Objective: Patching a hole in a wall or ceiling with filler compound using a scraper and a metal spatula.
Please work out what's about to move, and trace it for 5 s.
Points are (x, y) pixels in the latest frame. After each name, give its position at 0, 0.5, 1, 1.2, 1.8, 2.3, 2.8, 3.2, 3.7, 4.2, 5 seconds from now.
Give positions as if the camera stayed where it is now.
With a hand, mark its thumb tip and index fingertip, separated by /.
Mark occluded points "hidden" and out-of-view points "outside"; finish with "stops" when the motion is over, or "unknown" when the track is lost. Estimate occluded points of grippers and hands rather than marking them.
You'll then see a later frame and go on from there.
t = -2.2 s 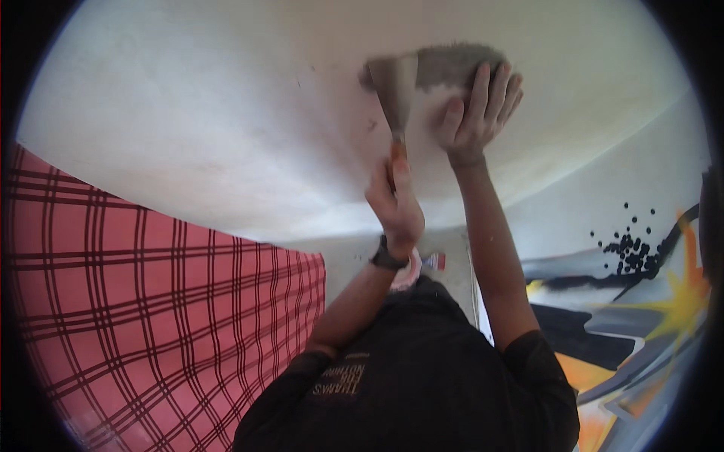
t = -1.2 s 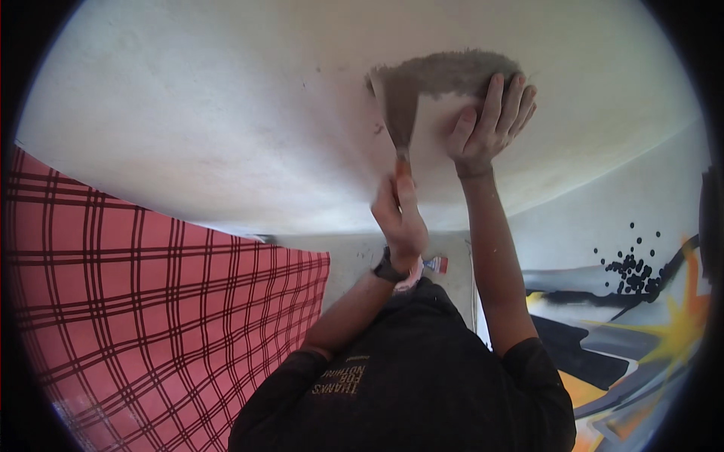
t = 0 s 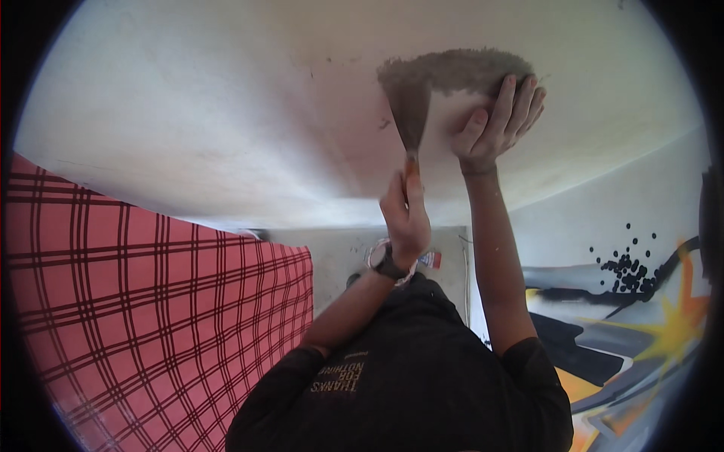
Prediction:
metal scraper with orange handle: (412, 140) (432, 134) (442, 145) (443, 146) (442, 142) (437, 133) (435, 138) (434, 134) (431, 132) (428, 134) (418, 133)
left hand: (408, 174)/(417, 187) (432, 174)/(433, 191) (441, 179)/(445, 192) (444, 180)/(447, 192) (443, 176)/(447, 190) (438, 169)/(443, 185) (436, 173)/(442, 187) (435, 172)/(441, 186) (433, 169)/(437, 187) (430, 171)/(435, 186) (419, 170)/(427, 183)
right hand: (484, 113)/(508, 75) (500, 115)/(523, 78) (508, 118)/(530, 85) stops

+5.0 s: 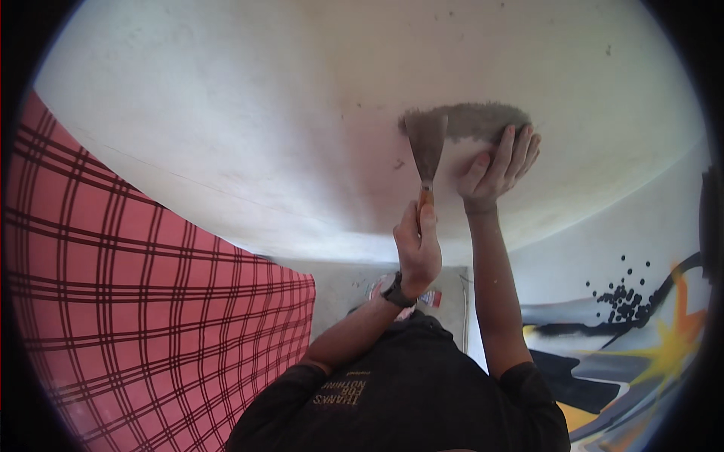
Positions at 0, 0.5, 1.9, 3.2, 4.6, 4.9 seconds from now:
metal scraper with orange handle: (427, 173) (421, 170) (451, 176) (465, 169) (472, 183) (475, 181)
left hand: (426, 206)/(432, 218) (419, 203)/(427, 218) (420, 216)/(437, 224) (391, 176)/(395, 183) unknown
right hand: (489, 153)/(512, 122) (484, 151)/(507, 122) (452, 194)/(437, 204) (461, 183)/(452, 197) (469, 201)/(485, 178) (473, 202)/(484, 174)

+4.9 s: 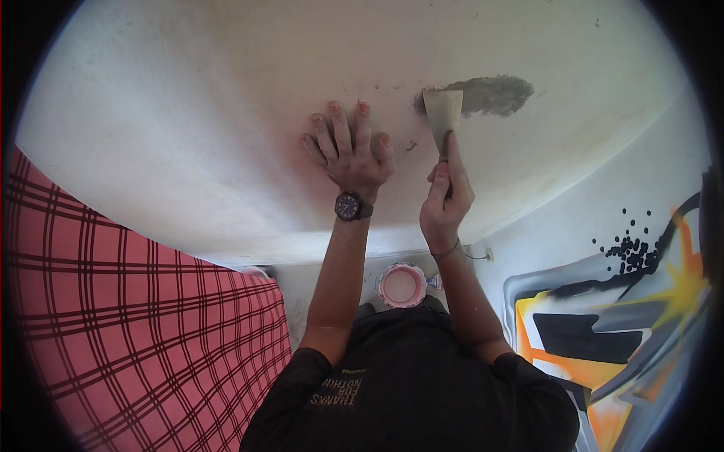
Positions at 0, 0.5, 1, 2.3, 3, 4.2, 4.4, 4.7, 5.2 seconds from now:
metal scraper with orange handle: (445, 145) (455, 140) (462, 139) (456, 135) (448, 138) (430, 147) (436, 145) (443, 143) (441, 147)
left hand: (386, 134)/(362, 103) (394, 130)/(377, 99) unknown
right hand: (447, 167)/(453, 135) (452, 155)/(459, 131) (456, 153)/(464, 130) (454, 147)/(459, 125) (447, 154)/(451, 131) (427, 162)/(432, 139) (431, 161)/(437, 139) stops

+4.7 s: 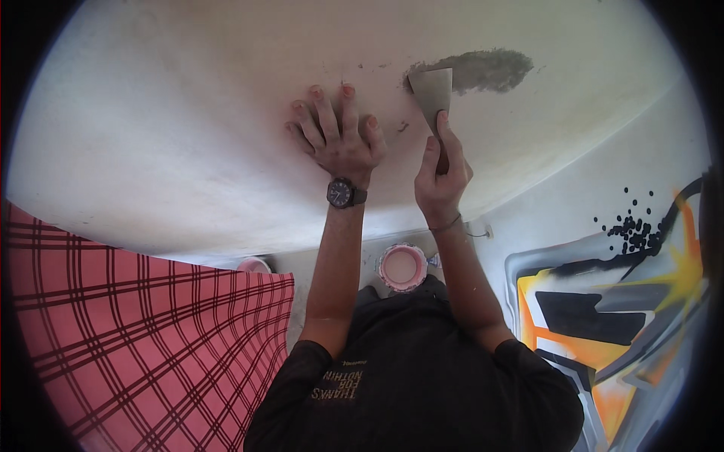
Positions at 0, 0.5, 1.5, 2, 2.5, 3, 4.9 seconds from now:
left hand: (368, 116)/(345, 84) (367, 117)/(336, 86) (368, 116)/(347, 85) (373, 114)/(353, 84) (378, 118)/(355, 88) (381, 114)/(365, 84) unknown

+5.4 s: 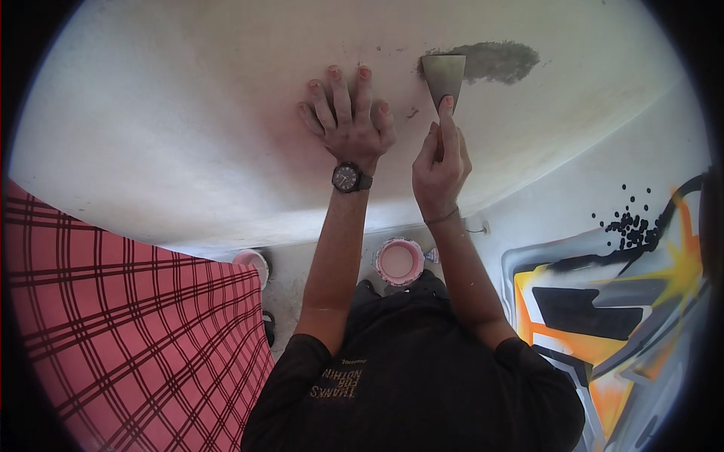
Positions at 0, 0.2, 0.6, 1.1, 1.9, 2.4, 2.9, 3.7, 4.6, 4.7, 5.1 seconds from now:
metal scraper with orange handle: (445, 110) (444, 114) (445, 120) (446, 117) (462, 122) (442, 110) (423, 105) (432, 112) (428, 106) (421, 102) (406, 102)
right hand: (437, 129)/(446, 97) (437, 133)/(445, 102) (439, 138)/(448, 107) (442, 138)/(449, 106) (455, 137)/(465, 109) (437, 127)/(444, 94) (416, 124)/(423, 92) (426, 133)/(433, 102) (419, 125)/(428, 96) (411, 123)/(419, 92) (399, 120)/(405, 88)

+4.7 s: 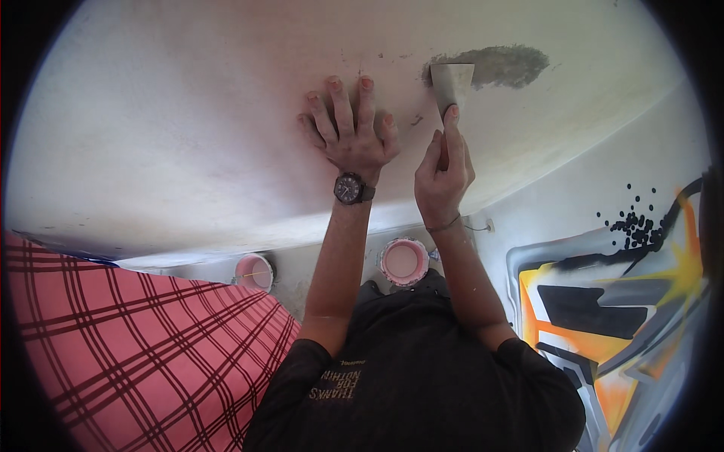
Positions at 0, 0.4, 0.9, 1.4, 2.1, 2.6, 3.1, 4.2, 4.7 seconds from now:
metal scraper with orange handle: (450, 119) (439, 120) (441, 121) (435, 125) (454, 121) (462, 116) (466, 130) (477, 121) (476, 124)
left hand: (385, 114)/(365, 77) (371, 116)/(349, 80) stops
right hand: (440, 138)/(449, 109) (429, 136)/(439, 106) (434, 139)/(444, 109) (427, 143)/(438, 113) (447, 139)/(455, 111) (451, 132)/(468, 105) (462, 144)/(475, 117) (479, 140)/(486, 127) (475, 141)/(483, 129)

